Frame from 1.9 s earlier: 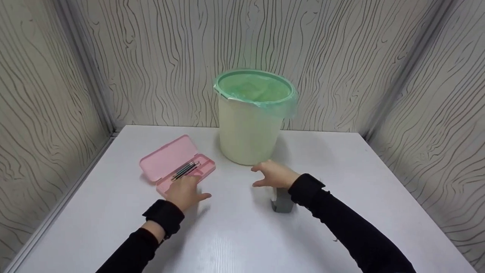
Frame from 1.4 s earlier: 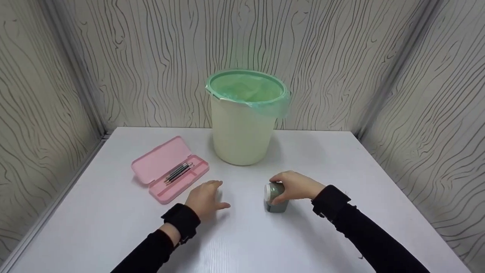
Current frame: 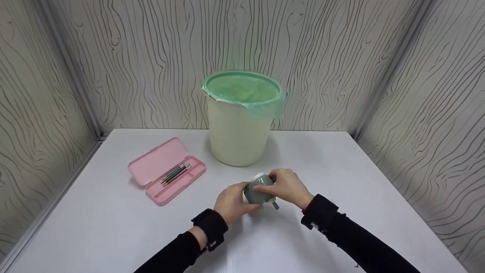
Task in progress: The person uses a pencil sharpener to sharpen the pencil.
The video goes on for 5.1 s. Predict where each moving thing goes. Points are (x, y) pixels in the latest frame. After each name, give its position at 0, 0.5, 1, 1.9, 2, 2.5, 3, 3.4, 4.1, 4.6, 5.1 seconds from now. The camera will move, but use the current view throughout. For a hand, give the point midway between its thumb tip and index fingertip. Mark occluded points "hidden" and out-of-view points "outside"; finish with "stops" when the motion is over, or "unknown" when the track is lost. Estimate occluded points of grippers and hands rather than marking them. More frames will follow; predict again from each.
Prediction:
green hand-crank pencil sharpener: (259, 190) (260, 190) (258, 191) (257, 203) (256, 201) (249, 200) stops
left hand: (262, 202) (263, 201) (260, 204) (255, 204) (253, 200) (255, 207) (252, 211) stops
right hand: (266, 194) (267, 197) (272, 196) (268, 206) (267, 206) (258, 207) (255, 211) (255, 210) (257, 216) stops

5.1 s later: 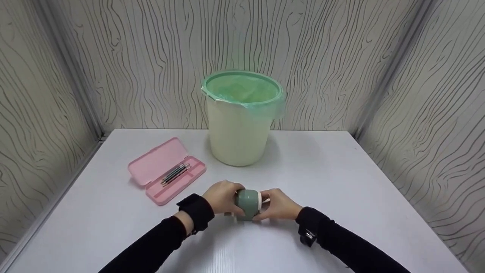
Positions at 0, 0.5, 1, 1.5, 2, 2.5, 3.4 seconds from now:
clear plastic shavings drawer: hidden hidden hidden (262, 212) (272, 208) (278, 197) (288, 96)
right hand: (258, 218) (259, 218) (260, 218) (264, 217) (282, 217) (289, 204) (300, 106)

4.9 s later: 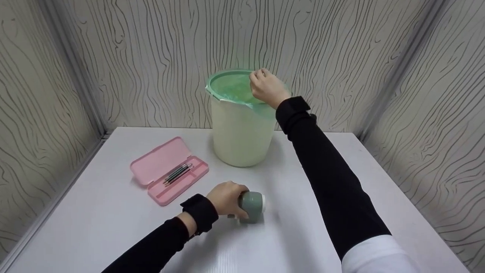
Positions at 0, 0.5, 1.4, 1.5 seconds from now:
right hand: (265, 86) (265, 89) (281, 93) (284, 94)

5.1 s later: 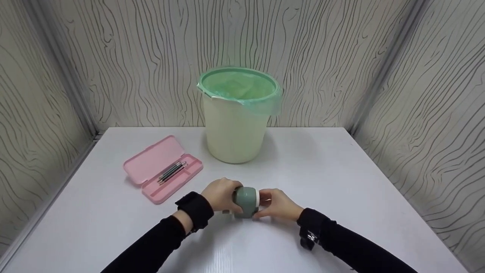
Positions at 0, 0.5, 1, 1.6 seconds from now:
green hand-crank pencil sharpener: (246, 201) (246, 201) (246, 200) (274, 181)
left hand: (249, 208) (248, 207) (249, 207) (230, 182)
right hand: (257, 214) (255, 215) (254, 214) (283, 196)

